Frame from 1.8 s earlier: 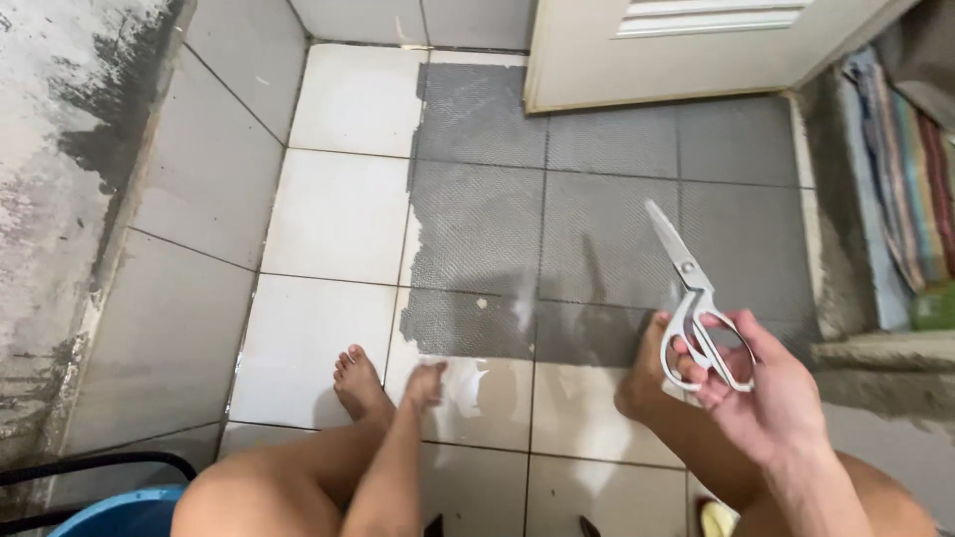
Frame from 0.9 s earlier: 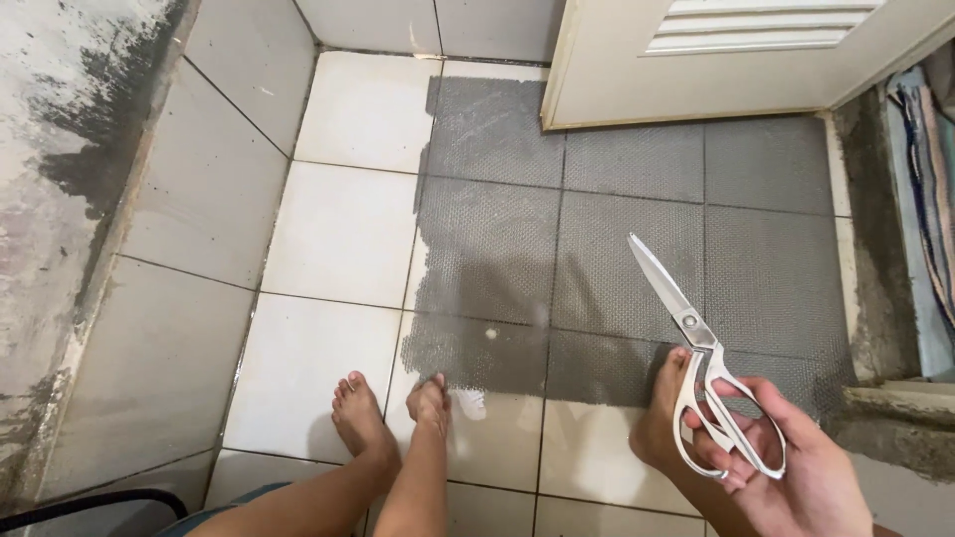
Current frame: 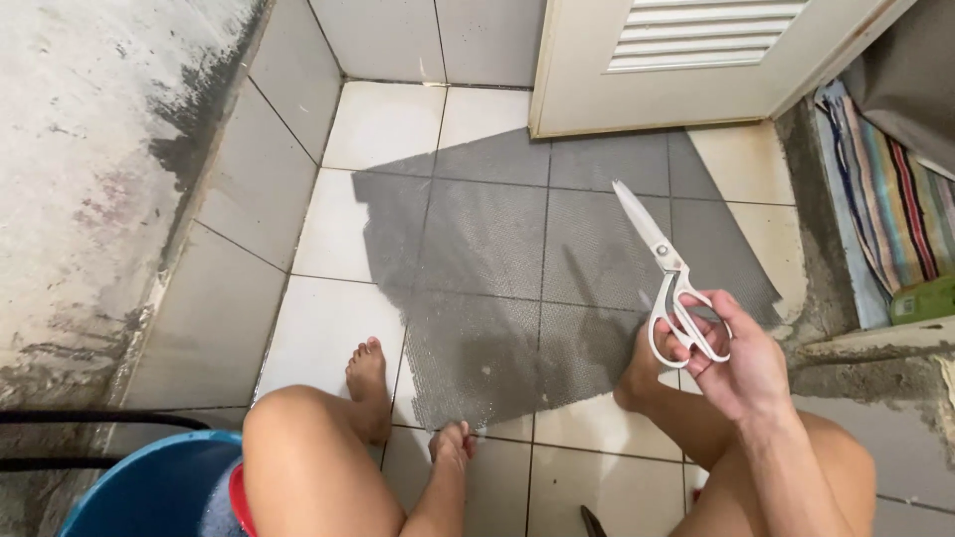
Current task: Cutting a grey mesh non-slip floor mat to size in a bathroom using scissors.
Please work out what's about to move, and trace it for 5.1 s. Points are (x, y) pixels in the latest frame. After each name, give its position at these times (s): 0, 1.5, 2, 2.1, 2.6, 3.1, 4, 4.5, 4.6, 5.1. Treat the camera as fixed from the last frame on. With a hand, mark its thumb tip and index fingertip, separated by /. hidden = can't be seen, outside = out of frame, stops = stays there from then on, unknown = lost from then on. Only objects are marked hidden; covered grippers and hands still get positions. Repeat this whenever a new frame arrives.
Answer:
silver metal scissors: (673, 273) (723, 340) (690, 358) (687, 362) (680, 385) (636, 416) (671, 443) (692, 438) (689, 436) (660, 421)
grey mesh floor mat: (552, 268) (551, 302) (571, 321) (575, 323) (589, 344) stops
left hand: (466, 422)/(463, 427) (552, 448)/(546, 447) (536, 438)/(531, 437) (538, 435)/(531, 430) (525, 364)/(510, 347) (449, 350)/(427, 322) (471, 367)/(452, 330) (476, 362)/(461, 328) (472, 362)/(456, 328) (442, 360)/(428, 330)
right hand: (722, 293)/(685, 303) (765, 369)/(730, 369) (727, 383)/(697, 385) (724, 392)/(693, 392) (725, 422)/(691, 422) (697, 454)/(662, 459) (735, 493)/(695, 494) (752, 486)/(713, 485) (749, 487)/(710, 483) (719, 464)/(677, 460)

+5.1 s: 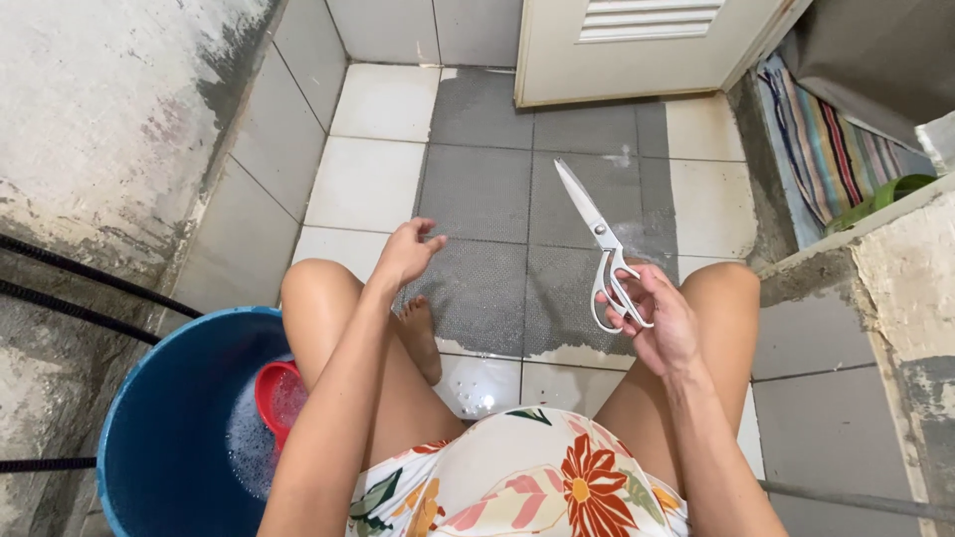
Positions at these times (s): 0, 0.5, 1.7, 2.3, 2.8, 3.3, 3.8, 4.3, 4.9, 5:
silver metal scissors: (607, 245) (617, 242) (674, 237) (716, 242) (707, 241) (695, 255) (702, 254) (649, 269) (681, 257) (681, 254)
left hand: (441, 237)/(429, 220) (448, 238)/(435, 223) (495, 256)/(483, 238) (497, 255)/(485, 236) (482, 255)/(468, 241) (469, 252)/(460, 243) (468, 231)/(461, 218) (463, 234)/(453, 220) (469, 247)/(459, 231) (472, 249)/(462, 233)
right hand: (649, 268)/(621, 273) (655, 270)/(628, 272) (710, 260)/(683, 265) (750, 274)/(718, 273) (739, 271)/(711, 270) (713, 283)/(703, 272) (713, 279)/(682, 265) (670, 297)/(661, 283) (687, 312)/(699, 255) (689, 313)/(700, 255)

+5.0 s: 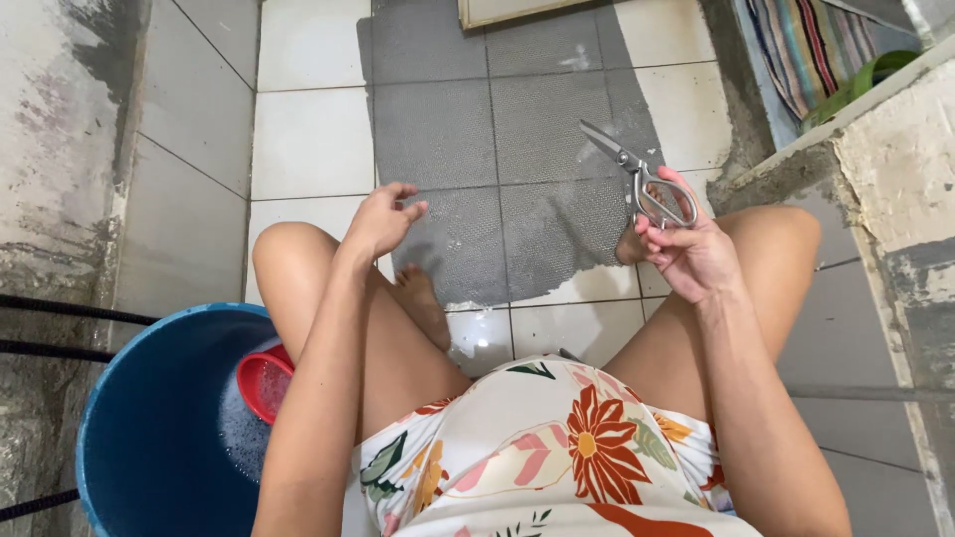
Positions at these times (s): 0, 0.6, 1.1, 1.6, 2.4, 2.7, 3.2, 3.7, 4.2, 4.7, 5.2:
silver metal scissors: (640, 175) (628, 190) (616, 201) (616, 193) (612, 206) (630, 218) (641, 220) (606, 185) (601, 186) (610, 185) (611, 189)
left hand: (423, 205)/(411, 189) (440, 211)/(429, 198) (456, 219)/(455, 205) (465, 206)/(458, 190) (466, 216)/(459, 201) (465, 213)/(458, 195) (467, 213)/(460, 198) (473, 223)/(463, 202) (468, 234)/(459, 216) (471, 239)/(461, 219) (475, 244)/(467, 223)
right hand: (655, 236)/(661, 173) (652, 264)/(642, 193) (648, 228)/(627, 214) (650, 222)/(622, 202) (647, 236)/(612, 215) (666, 252)/(633, 232) (677, 251)/(643, 237) (644, 217)/(609, 212) (639, 213)/(609, 213) (644, 214)/(615, 208) (648, 215)/(616, 209)

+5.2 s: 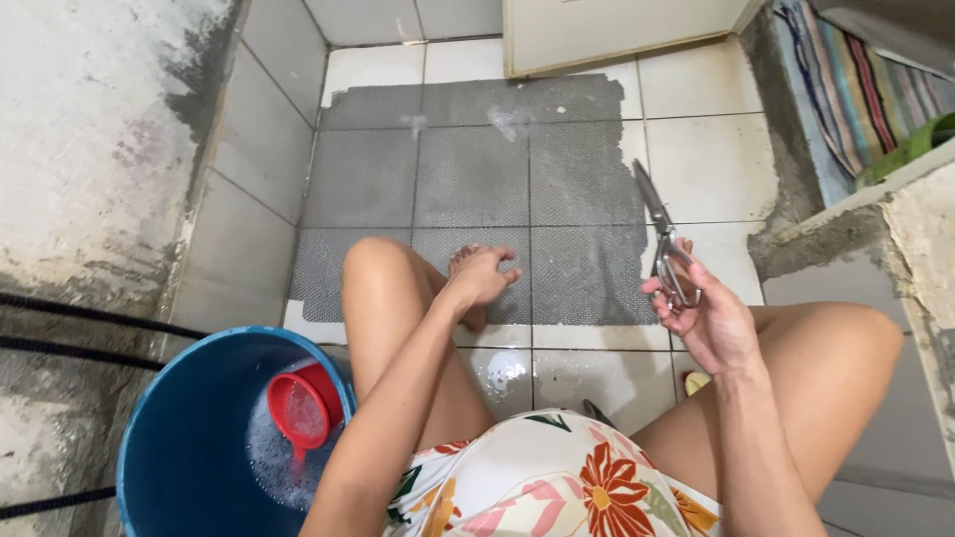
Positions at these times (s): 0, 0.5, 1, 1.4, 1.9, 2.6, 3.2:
silver metal scissors: (662, 234) (653, 237) (648, 232) (638, 229) (644, 234) (650, 239) (659, 238)
left hand: (520, 275)/(513, 254) (520, 275)/(513, 256) (544, 267)/(534, 245) (544, 289)/(538, 268) (555, 300)/(549, 274) (573, 308)/(569, 283) (568, 308)/(564, 284)
right hand: (699, 263)/(665, 254) (685, 259)/(670, 235) (682, 260)/(649, 245) (667, 261)/(642, 239) (673, 263)/(645, 244) (680, 269)/(651, 256) (686, 266)/(657, 253)

